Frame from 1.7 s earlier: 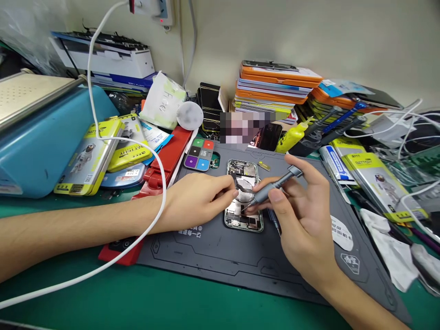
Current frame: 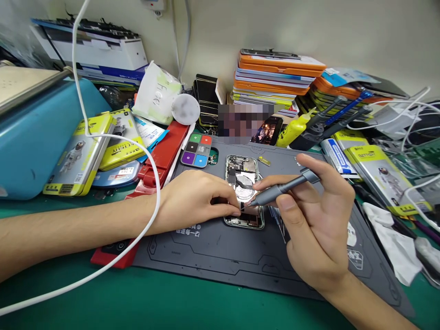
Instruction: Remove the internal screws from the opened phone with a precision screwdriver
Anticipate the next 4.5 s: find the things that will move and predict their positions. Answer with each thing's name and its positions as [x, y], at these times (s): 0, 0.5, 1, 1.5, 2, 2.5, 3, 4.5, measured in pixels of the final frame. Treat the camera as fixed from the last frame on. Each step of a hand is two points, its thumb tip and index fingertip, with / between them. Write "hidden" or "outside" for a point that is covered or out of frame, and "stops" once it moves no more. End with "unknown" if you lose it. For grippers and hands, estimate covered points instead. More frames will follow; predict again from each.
gray precision screwdriver: [282, 188] [285, 189] [269, 203] [265, 205] [267, 208] [270, 209] [317, 194] [300, 187]
left hand: [237, 210]/[236, 213] [237, 207]/[237, 211] [237, 196]/[229, 207] [237, 194]/[226, 206] [239, 192]/[225, 205] [240, 190]/[228, 203] [246, 207]/[246, 212] [249, 212]/[252, 216]
right hand: [280, 198]/[301, 158] [283, 198]/[306, 159] [265, 213]/[278, 174] [255, 219]/[269, 179] [276, 215]/[267, 181] [268, 218]/[265, 186] [287, 202]/[349, 166] [290, 192]/[323, 159]

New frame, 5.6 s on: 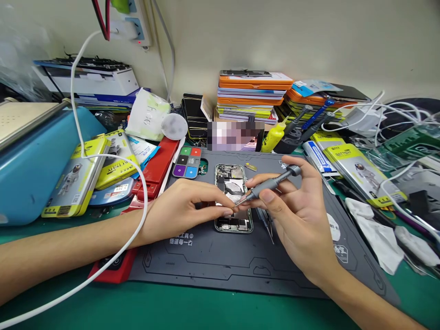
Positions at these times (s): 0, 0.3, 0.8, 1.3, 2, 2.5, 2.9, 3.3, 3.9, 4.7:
gray precision screwdriver: [268, 186] [269, 185] [269, 184] [268, 184] [266, 186] [264, 186] [264, 185] [263, 186] [259, 188] [256, 191]
left hand: [230, 209]/[237, 213] [226, 208]/[236, 210] [227, 207]/[236, 211] [228, 210]/[237, 213] [231, 212]/[238, 217] [230, 214]/[236, 219] [232, 214]/[239, 217] [231, 215]/[238, 219] [232, 217]/[237, 221] [222, 182]/[220, 196]
right hand: [264, 188]/[283, 160] [265, 188]/[284, 160] [265, 187]/[284, 159] [263, 187]/[281, 156] [257, 186]/[276, 157] [257, 185]/[274, 158] [261, 184]/[275, 155] [260, 185]/[272, 157] [257, 187]/[267, 158] [246, 201]/[263, 162]

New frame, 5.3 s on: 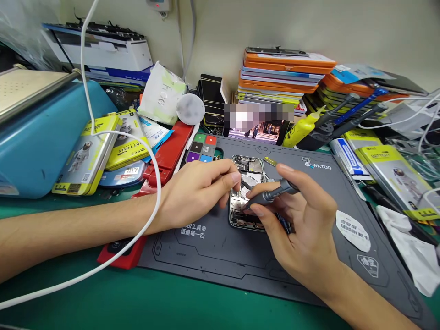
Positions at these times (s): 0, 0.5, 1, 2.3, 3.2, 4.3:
gray precision screwdriver: [272, 195] [266, 200] [272, 203] [295, 186] [286, 197] [288, 194]
left hand: [241, 175]/[235, 191] [244, 173]/[229, 195] [239, 218]/[214, 236] [247, 225]/[244, 232] [240, 229]/[246, 236] [237, 222]/[251, 229]
right hand: [255, 209]/[279, 166] [277, 209]/[267, 172] [274, 210]/[274, 173] [302, 191]/[314, 150] [287, 199]/[303, 159] [291, 195]/[304, 160]

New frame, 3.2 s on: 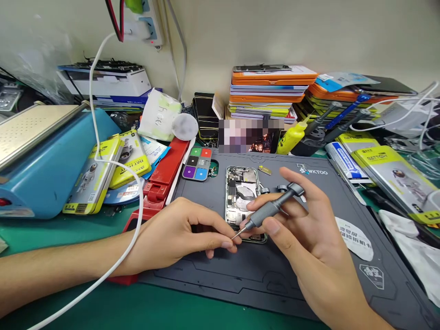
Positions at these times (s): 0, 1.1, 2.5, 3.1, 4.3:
left hand: [232, 241]/[239, 247] [229, 234]/[243, 241] [235, 243]/[246, 249] [235, 244]/[244, 250] [237, 248]/[248, 254]
right hand: [272, 210]/[283, 170] [275, 206]/[285, 172] [266, 205]/[269, 173] stops

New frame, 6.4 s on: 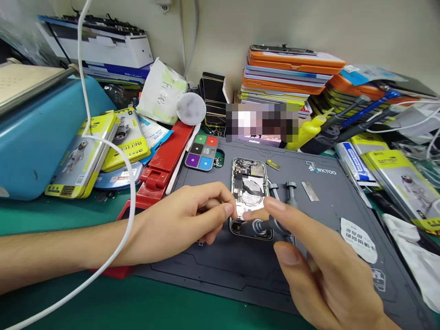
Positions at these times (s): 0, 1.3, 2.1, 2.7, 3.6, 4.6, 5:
gray precision screwdriver: [258, 226] [264, 229] [309, 187] [312, 185] [319, 189] [292, 206] [287, 205]
opened phone with exposed internals: [251, 196] [251, 196] [251, 196] [251, 199] [228, 206] [239, 208] [238, 209]
left hand: [237, 204]/[231, 221] [238, 214]/[234, 222] [224, 233]/[252, 235] [208, 227]/[255, 231] [227, 231]/[233, 208] [214, 235]/[261, 231] [215, 234]/[264, 231]
right hand: [275, 238]/[271, 197] [258, 238]/[271, 211] [316, 184]/[327, 152] [317, 184]/[328, 152] [321, 189]/[342, 151] [277, 217]/[313, 180] [276, 217]/[308, 180]

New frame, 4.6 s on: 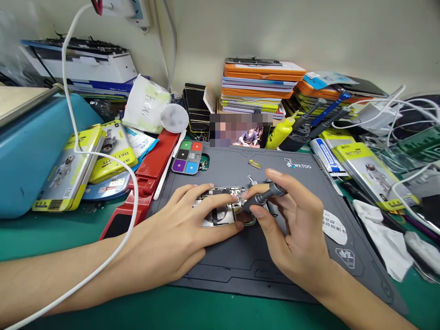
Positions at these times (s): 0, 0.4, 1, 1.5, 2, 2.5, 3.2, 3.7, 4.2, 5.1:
gray precision screwdriver: [261, 197] [258, 197] [252, 201] [258, 200] [266, 192] [260, 192] [250, 191] [251, 192] [274, 182] [260, 194]
opened phone with exposed internals: [223, 205] [223, 207] [216, 207] [225, 210] [220, 207] [217, 204] stops
left hand: [200, 232]/[242, 224] [201, 231]/[245, 224] [206, 238]/[240, 227] [218, 224]/[231, 229] [232, 212]/[232, 215] [229, 233]/[229, 236] [228, 230]/[227, 237] [230, 228]/[230, 233] [230, 239]/[226, 244] [227, 243]/[223, 246]
right hand: [253, 209]/[271, 173] [253, 210]/[267, 173] [249, 210]/[257, 176] [262, 211]/[260, 175] [262, 207]/[282, 164] [252, 208]/[270, 168] [244, 202]/[253, 164] [256, 205]/[260, 165] [268, 192]/[287, 151] [256, 211]/[270, 166]

